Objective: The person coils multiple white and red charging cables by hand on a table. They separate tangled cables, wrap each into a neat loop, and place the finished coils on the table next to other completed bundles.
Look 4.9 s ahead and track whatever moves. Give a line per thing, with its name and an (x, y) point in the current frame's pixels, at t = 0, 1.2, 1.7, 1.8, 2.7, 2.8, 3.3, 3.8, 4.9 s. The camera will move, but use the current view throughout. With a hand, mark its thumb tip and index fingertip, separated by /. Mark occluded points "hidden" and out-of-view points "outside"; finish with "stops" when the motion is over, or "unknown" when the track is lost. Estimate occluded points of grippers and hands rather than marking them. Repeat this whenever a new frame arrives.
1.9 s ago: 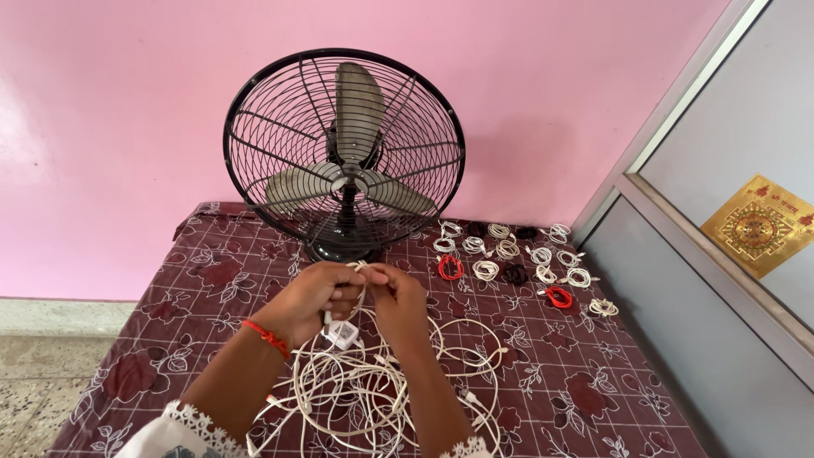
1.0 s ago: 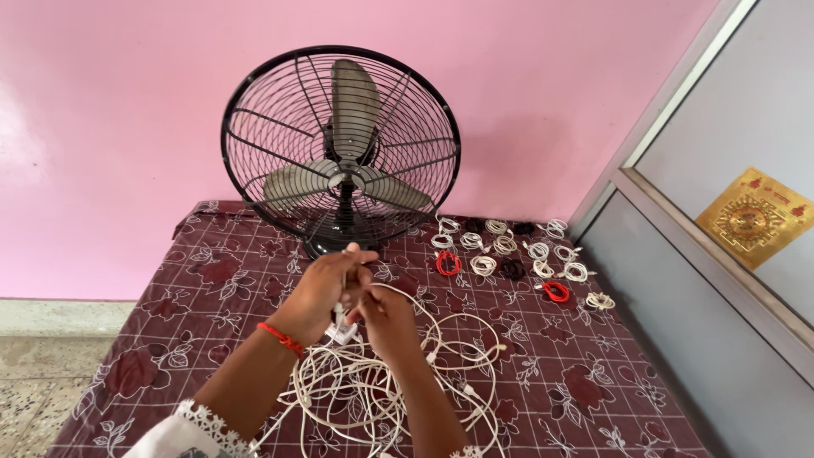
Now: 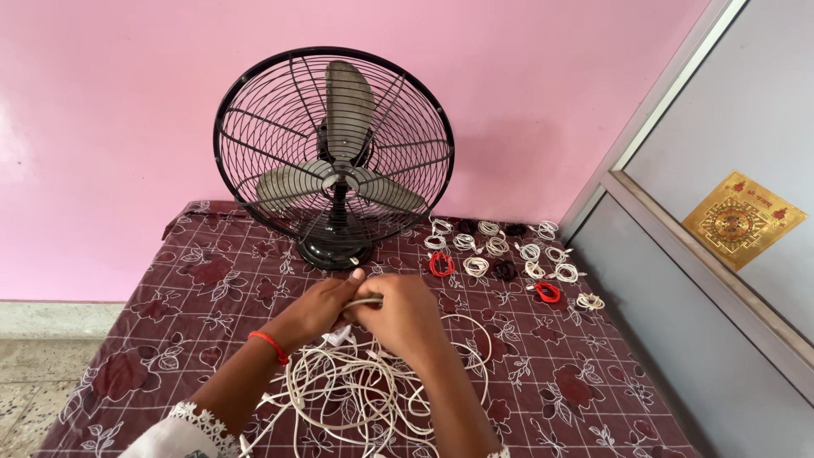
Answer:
white charging cable: (354, 304) (350, 281) (337, 268) (337, 264) (366, 279) (366, 275) (355, 279) (349, 268) (326, 241)
left hand: (356, 272)/(344, 315) (357, 250)/(374, 255) (351, 249)/(351, 246) (357, 255)/(355, 261) (360, 270)/(343, 314) (358, 265)/(360, 302) (364, 247)/(379, 298) (358, 253)/(390, 243) (346, 240)/(333, 223)
right hand: (347, 309)/(355, 303) (359, 297)/(343, 305) (338, 317)/(338, 331) (339, 316)/(337, 324) (367, 286)/(368, 281) (368, 276)/(372, 271) (379, 258)/(373, 260) (379, 273)/(369, 280) (339, 297)/(337, 303)

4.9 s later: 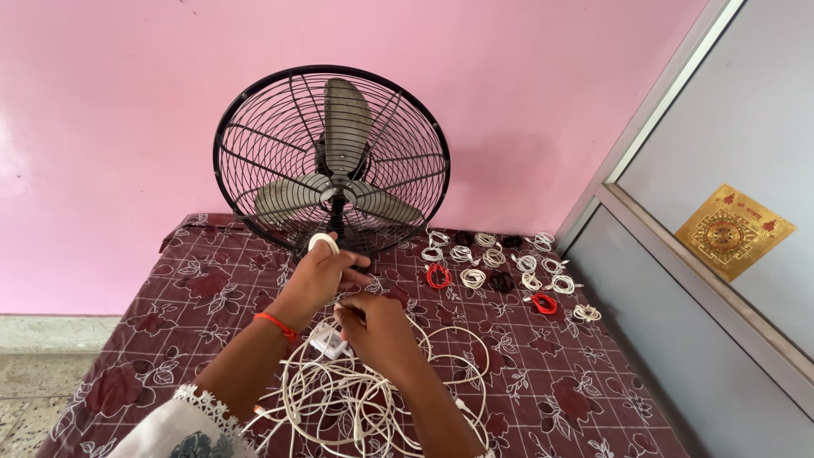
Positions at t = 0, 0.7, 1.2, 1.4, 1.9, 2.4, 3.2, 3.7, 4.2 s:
white charging cable: (326, 254) (349, 296) (346, 296) (349, 292) (353, 291) (355, 285) (356, 281) (338, 284) (328, 280)
left hand: (345, 254)/(333, 236) (357, 265)/(337, 315) (357, 260)/(371, 320) (358, 258)/(372, 318) (365, 262)/(375, 314) (364, 255)/(372, 303) (361, 263)/(385, 265) (355, 254)/(376, 259) (338, 246)/(349, 243)
right hand: (338, 311)/(337, 317) (345, 315)/(353, 314) (358, 290)/(360, 289) (369, 275)/(366, 272) (376, 272)/(371, 271) (375, 271)/(365, 277) (368, 282)/(354, 288) (357, 292)/(348, 300) (339, 317)/(331, 321)

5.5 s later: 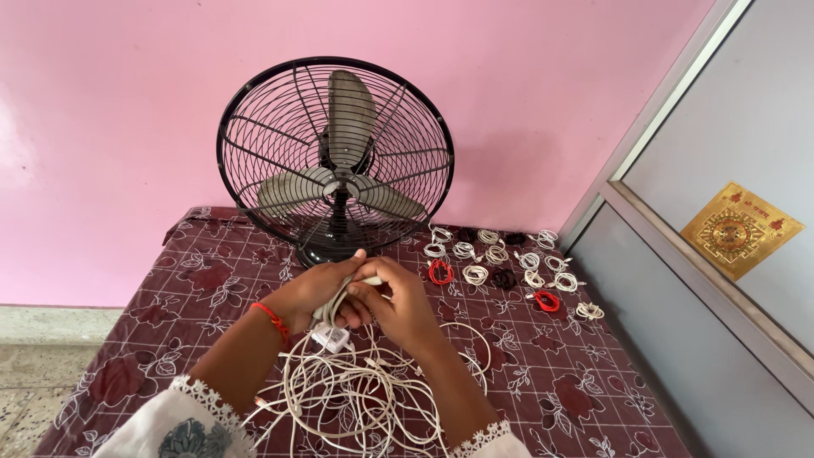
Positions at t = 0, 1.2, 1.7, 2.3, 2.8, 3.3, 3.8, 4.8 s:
white charging cable: (336, 300) (351, 295) (357, 286) (363, 284) (368, 277) (360, 285) (356, 289) (374, 305)
left hand: (358, 251)/(368, 294) (367, 250)/(365, 288) (369, 251)/(378, 279) (368, 271)/(373, 280) (367, 260)/(367, 256) (366, 262)/(366, 259) (366, 280)/(364, 273) (372, 293)/(381, 278)
right hand: (353, 286)/(353, 281) (365, 263)/(367, 270) (379, 249)/(380, 256) (378, 252)/(408, 264) (377, 264)/(385, 249) (368, 281)/(372, 254) (369, 292)/(377, 280) (375, 303)/(368, 301)

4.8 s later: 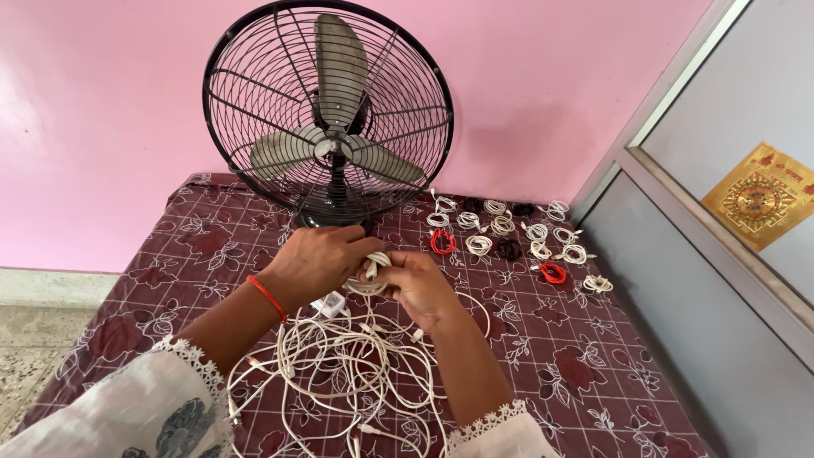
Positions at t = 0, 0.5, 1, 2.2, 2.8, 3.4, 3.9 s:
white charging cable: (369, 274) (372, 276) (377, 282) (359, 282) (355, 286) (351, 297) (343, 296)
left hand: (366, 261)/(377, 246) (370, 267)/(379, 252) (378, 275)/(364, 272) (350, 268)/(368, 263) (358, 266)/(369, 258) (354, 280)/(355, 276) (349, 309)/(358, 263)
right hand: (370, 271)/(363, 269) (382, 262)/(380, 253) (391, 254)/(388, 265) (363, 251)/(372, 252) (362, 267)/(365, 260) (360, 268)/(361, 276) (349, 279)/(355, 279)

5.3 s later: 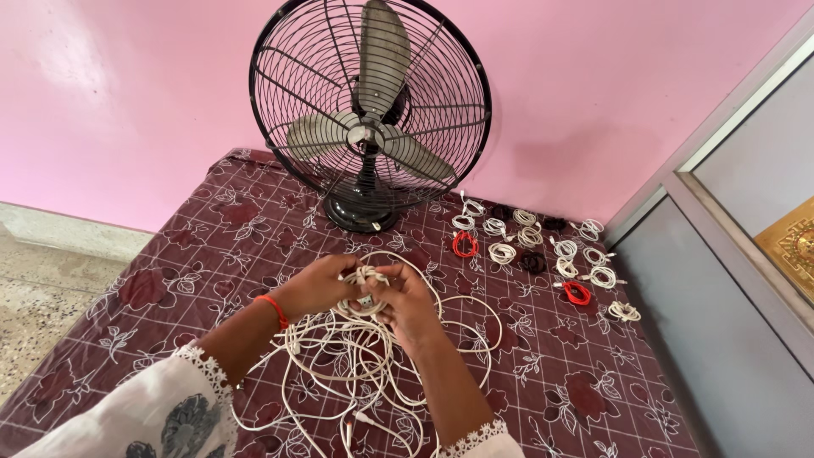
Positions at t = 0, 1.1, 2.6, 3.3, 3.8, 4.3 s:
white charging cable: (364, 290) (364, 291) (366, 286) (362, 272) (360, 285) (358, 291)
left hand: (364, 290)/(364, 285) (361, 295)/(355, 285) (358, 260)/(360, 263) (362, 261)/(360, 226) (354, 276)/(347, 259) (349, 285)/(340, 271)
right hand: (372, 282)/(375, 280) (367, 286)/(371, 287) (376, 282)/(384, 278) (381, 262)/(378, 266) (379, 275)/(375, 273) (377, 289)/(379, 281)

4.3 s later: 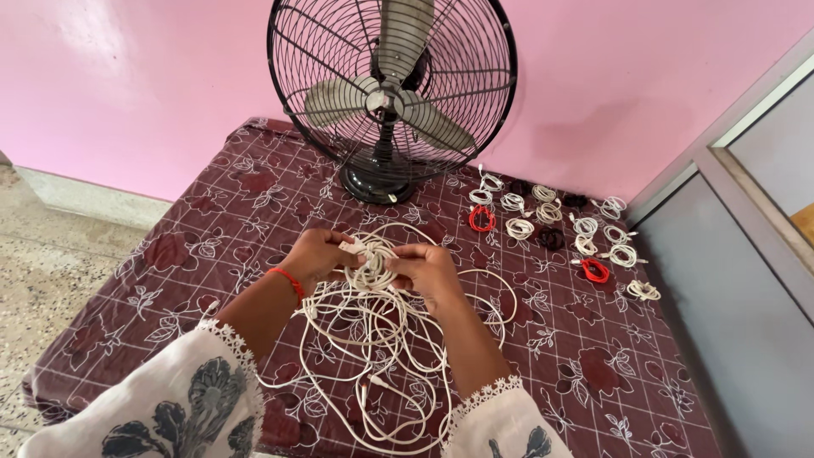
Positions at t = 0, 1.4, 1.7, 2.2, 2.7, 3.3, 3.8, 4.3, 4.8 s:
white charging cable: (371, 265) (351, 250) (355, 250) (349, 252) (349, 248) (352, 233) (352, 234) (363, 246) (391, 253)
left hand: (362, 258)/(353, 245) (348, 249)/(351, 248) (350, 243)/(344, 240) (348, 252)/(345, 257) (344, 235)/(350, 245) (333, 215)/(348, 219) (341, 218)/(352, 219) (325, 235)/(327, 240) (258, 219)/(241, 222)
right hand: (390, 263)/(392, 255) (364, 248)/(368, 240) (360, 251)/(363, 244) (363, 251)/(364, 240) (366, 241)/(365, 239) (376, 231)/(374, 227) (369, 230)/(372, 228) (397, 255)/(397, 251) (520, 290)/(523, 287)

